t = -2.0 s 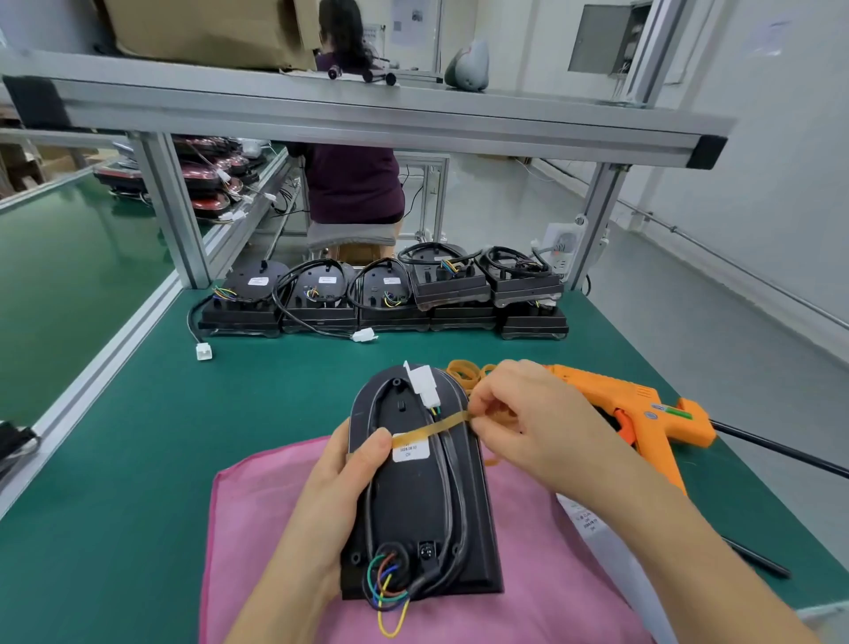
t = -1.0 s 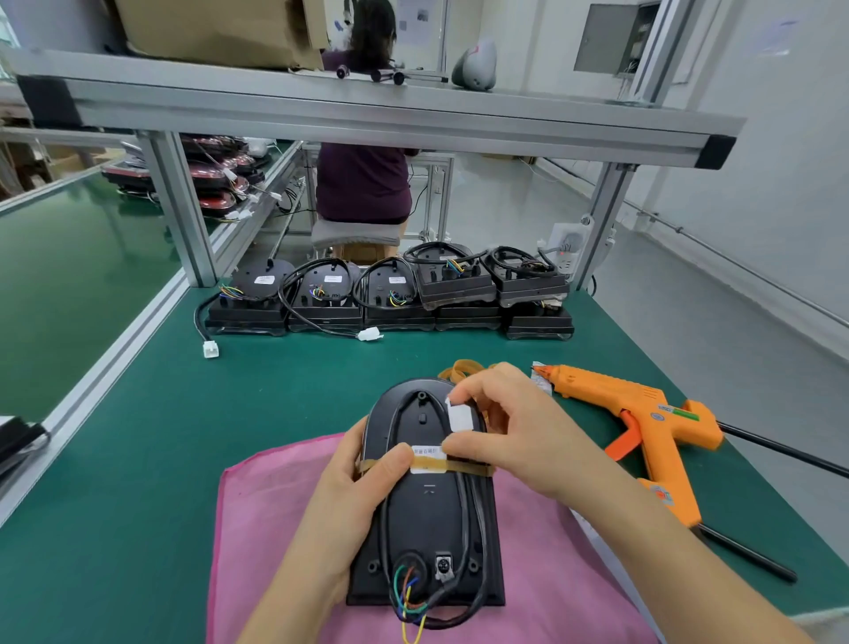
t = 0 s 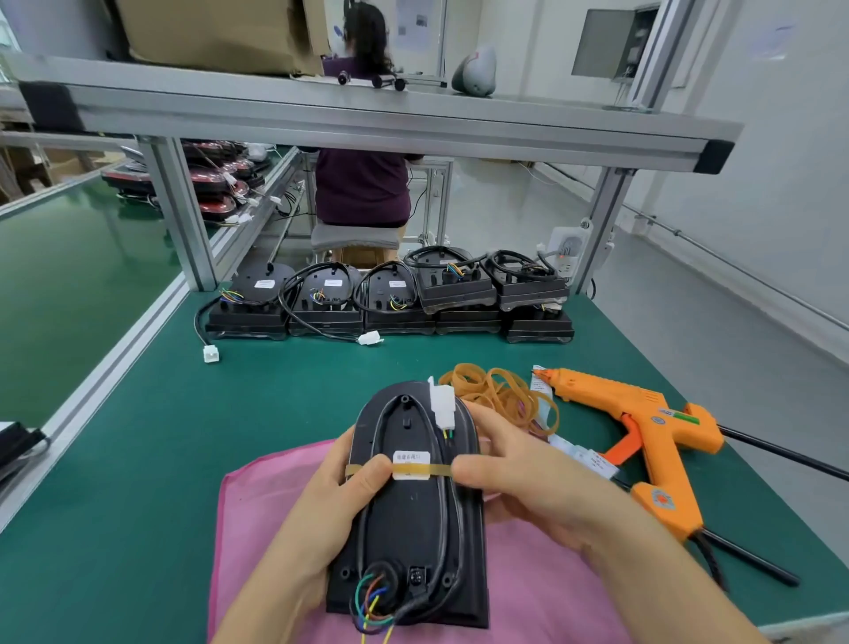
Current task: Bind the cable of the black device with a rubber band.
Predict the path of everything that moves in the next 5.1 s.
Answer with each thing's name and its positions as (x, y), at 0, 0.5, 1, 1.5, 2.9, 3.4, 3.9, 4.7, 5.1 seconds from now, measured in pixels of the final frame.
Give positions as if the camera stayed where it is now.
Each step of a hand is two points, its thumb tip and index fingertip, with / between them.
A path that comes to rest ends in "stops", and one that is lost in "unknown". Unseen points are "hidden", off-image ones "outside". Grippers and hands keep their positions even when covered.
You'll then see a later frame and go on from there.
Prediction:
black device with cable: (411, 505) (413, 506) (417, 469) (395, 426) (472, 530) (451, 529) (452, 524) (446, 519) (440, 512)
tan rubber band: (418, 469) (410, 473) (439, 424) (416, 419) (472, 547) (466, 568) (463, 560) (450, 537) (443, 528)
tan rubber band: hidden hidden hidden hidden (450, 398) (448, 400) (432, 402) (398, 416) (385, 417)
left hand: (398, 470)/(394, 425) (379, 449)/(398, 437) (401, 530)/(366, 446) (355, 439)/(291, 361) (446, 391)/(448, 392) (441, 405)/(436, 396) (427, 406)/(429, 406) (356, 392)/(367, 406) (323, 401)/(337, 428)
right hand: (438, 475)/(424, 411) (454, 502)/(437, 427) (456, 474)/(447, 434) (440, 534)/(452, 423) (466, 466)/(459, 452) (449, 477)/(419, 425) (453, 475)/(436, 459) (452, 458)/(446, 448) (450, 450)/(450, 437)

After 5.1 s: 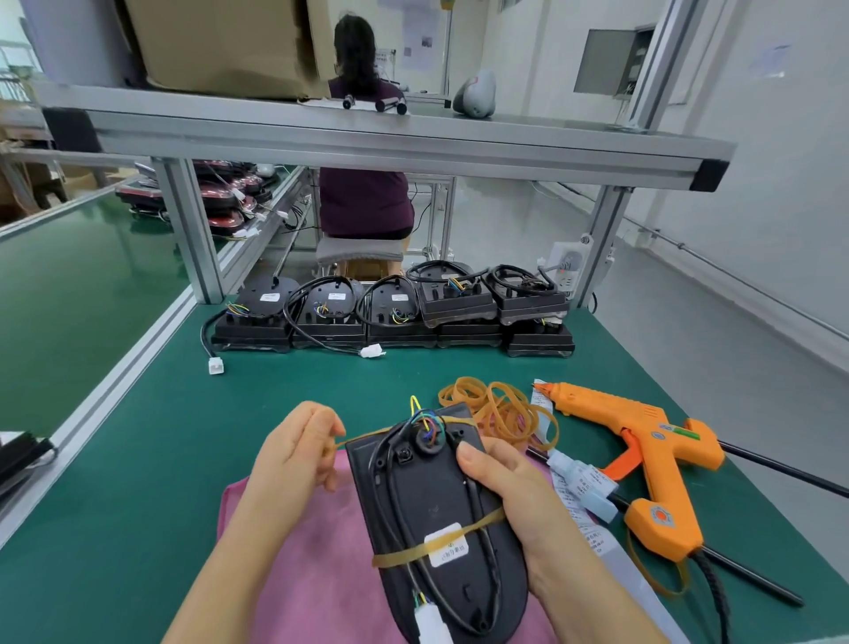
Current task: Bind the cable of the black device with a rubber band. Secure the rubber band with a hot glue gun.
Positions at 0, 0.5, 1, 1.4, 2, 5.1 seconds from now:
black device with cable: (438, 526) (445, 528) (463, 538) (463, 520) (439, 517) (398, 513)
tan rubber band: (440, 542) (446, 548) (481, 522) (462, 522) (445, 530) (410, 500)
tan rubber band: (385, 430) (424, 428) (479, 455) (445, 471) (426, 470) (398, 454)
orange hot glue gun: (653, 437) (653, 437) (653, 437) (653, 437) (653, 437) (655, 390)
left hand: (324, 414)/(338, 441) (378, 413)/(357, 430) (464, 470)/(463, 486) (403, 496)/(398, 481) (422, 483)/(376, 418) (376, 494)/(393, 483)
right hand: (448, 463)/(449, 450) (444, 470)/(457, 454) (448, 461)/(457, 463) (481, 452)/(481, 464) (450, 444)/(467, 454) (653, 398)/(605, 399)

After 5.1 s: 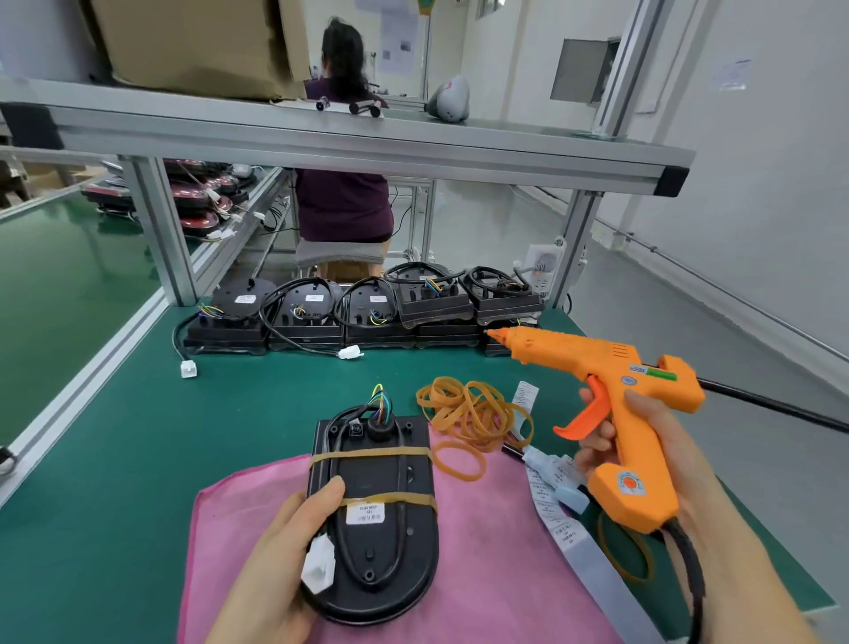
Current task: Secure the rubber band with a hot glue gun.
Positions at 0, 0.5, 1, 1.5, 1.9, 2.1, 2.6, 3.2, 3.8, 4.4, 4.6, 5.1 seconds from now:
black device with cable: (373, 511) (369, 513) (366, 512) (371, 511) (368, 511) (369, 513) (369, 512) (371, 515) (355, 509) (346, 505) (348, 505) (342, 534)
tan rubber band: (385, 498) (382, 500) (378, 499) (386, 504) (383, 503) (384, 503) (383, 502) (385, 506) (370, 495) (363, 494) (364, 496) (347, 544)
tan rubber band: (373, 453) (359, 457) (356, 458) (361, 462) (358, 462) (359, 462) (357, 461) (363, 463) (349, 452) (344, 447) (351, 446) (369, 485)
orange hot glue gun: (621, 385) (586, 404) (542, 429) (535, 457) (545, 460) (547, 452) (546, 453) (532, 446) (638, 393) (621, 424) (613, 426) (535, 394)
left hand: (351, 493)/(368, 482) (346, 495)/(351, 482) (344, 495)/(346, 481) (351, 492)/(347, 484) (349, 491)/(345, 481) (347, 492)/(347, 482) (348, 491)/(346, 480) (351, 495)/(348, 483) (328, 490)/(344, 476) (319, 485)/(336, 473) (321, 481)/(341, 472) (325, 498)/(340, 499)

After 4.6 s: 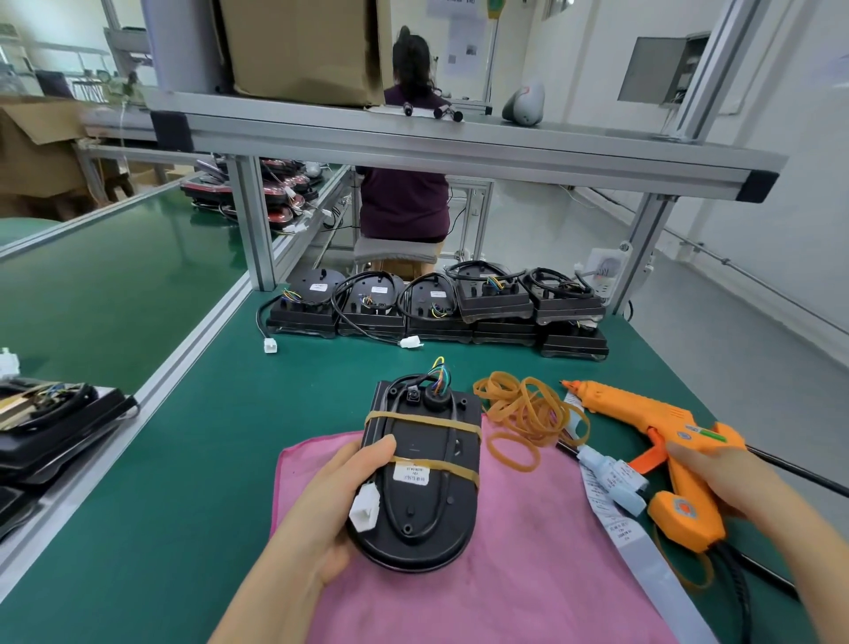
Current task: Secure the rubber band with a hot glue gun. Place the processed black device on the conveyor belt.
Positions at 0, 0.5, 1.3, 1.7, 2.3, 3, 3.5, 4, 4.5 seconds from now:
black device with cable: (417, 473) (412, 497) (274, 353) (167, 324) (111, 350) (68, 362) (102, 368) stops
tan rubber band: (434, 465) (420, 503) (254, 343) (135, 318) (78, 350) (35, 358) (64, 355) stops
tan rubber band: (424, 418) (444, 454) (292, 361) (172, 323) (118, 350) (77, 361) (85, 370) stops
left hand: (396, 447)/(408, 445) (397, 464)/(410, 467) (309, 390)/(311, 380) (196, 340)/(202, 338) (154, 345)/(170, 354) (103, 365)/(117, 384) (243, 352)/(229, 348) (429, 378)/(433, 380) (466, 415)/(463, 426)
right hand: (665, 444)/(698, 458) (490, 362)/(480, 372) (317, 328)/(310, 347) (210, 335)/(227, 326) (156, 342)/(146, 359) (127, 344)/(121, 374) (284, 333)/(277, 332) (502, 326)/(508, 274) (512, 312)/(501, 280)

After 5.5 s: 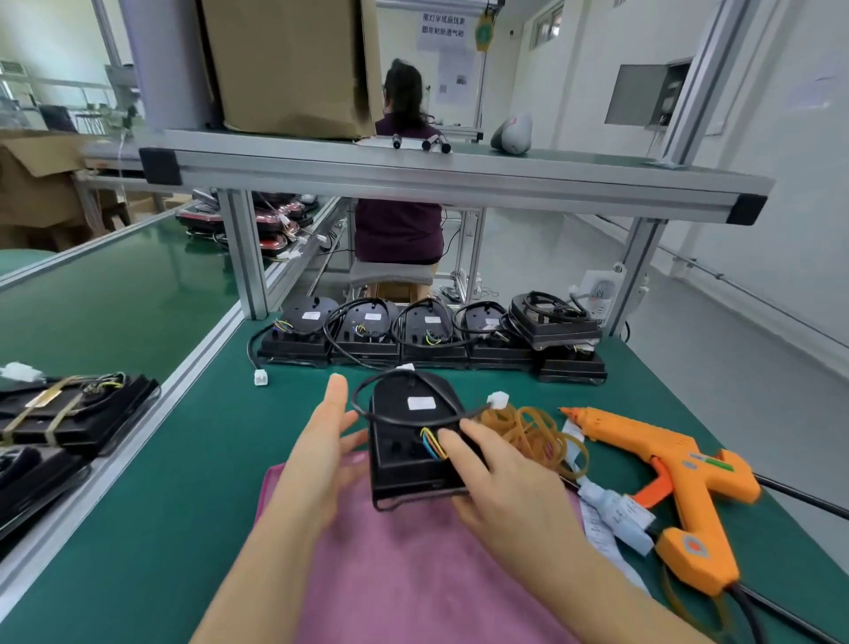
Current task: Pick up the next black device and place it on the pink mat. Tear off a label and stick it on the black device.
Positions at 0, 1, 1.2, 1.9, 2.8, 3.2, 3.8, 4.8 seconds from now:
black device with cable: (418, 438) (422, 531) (425, 532) (432, 536) stops
small white label: hidden hidden hidden hidden (633, 599) (603, 571) (550, 520) (424, 482)
white label backing strip: (605, 544) (605, 544) (605, 544) (625, 598) (639, 628) (632, 618) hidden hidden
left hand: (343, 374)/(361, 387) (353, 417)/(373, 407) (353, 411)/(376, 405) (575, 524)/(587, 524) (623, 572)/(616, 573) (594, 550)/(588, 570) (535, 500)/(525, 515) (411, 465)/(394, 482)
right hand: (463, 516)/(445, 446) outside/(437, 574) outside/(436, 577) (622, 600)/(656, 605) (637, 606)/(642, 639) (644, 614)/outside (543, 508)/(538, 538) (432, 472)/(443, 484)

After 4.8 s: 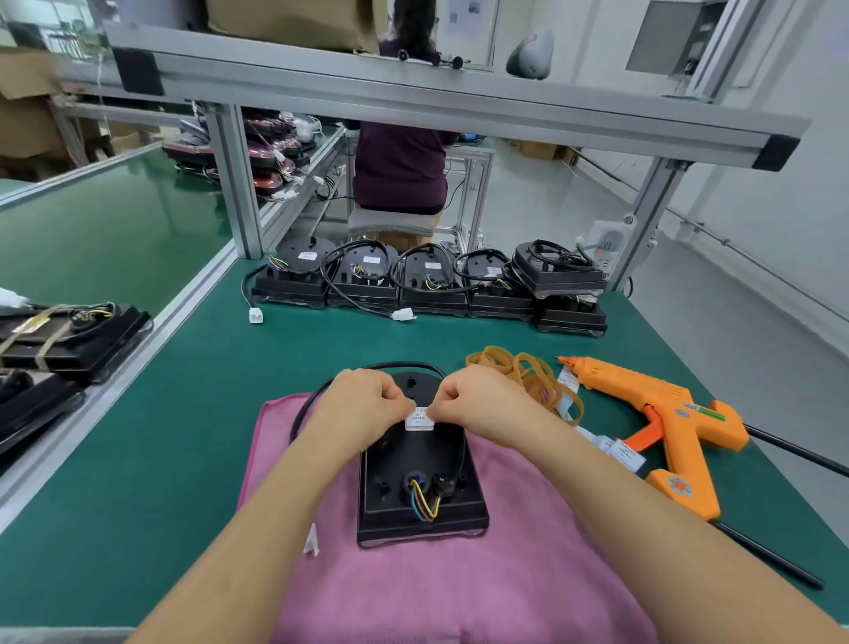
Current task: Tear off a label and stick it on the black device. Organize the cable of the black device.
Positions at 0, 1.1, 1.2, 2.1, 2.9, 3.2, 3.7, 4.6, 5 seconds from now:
black device with cable: (421, 465) (421, 465) (421, 465) (424, 453) (435, 443) (433, 429) (435, 429) (444, 407) (416, 402)
small white label: (419, 418) (420, 422) (421, 422) (423, 418) (446, 411) (445, 395) (448, 392) (456, 368) (430, 364)
left hand: (407, 402)/(390, 417) (408, 399)/(402, 405) (409, 402)/(396, 403) (396, 421)/(383, 425) (415, 410)/(403, 382) (411, 391)/(400, 375) (399, 332)/(385, 348) (432, 349)/(398, 363) (408, 363)/(419, 379)
right hand: (427, 409)/(438, 421) (426, 406)/(441, 409) (427, 405)/(448, 408) (464, 434)/(465, 467) (462, 392)/(464, 366) (454, 379)/(436, 386) (454, 377)/(437, 388) (465, 352)/(444, 360) (468, 348)/(438, 367)

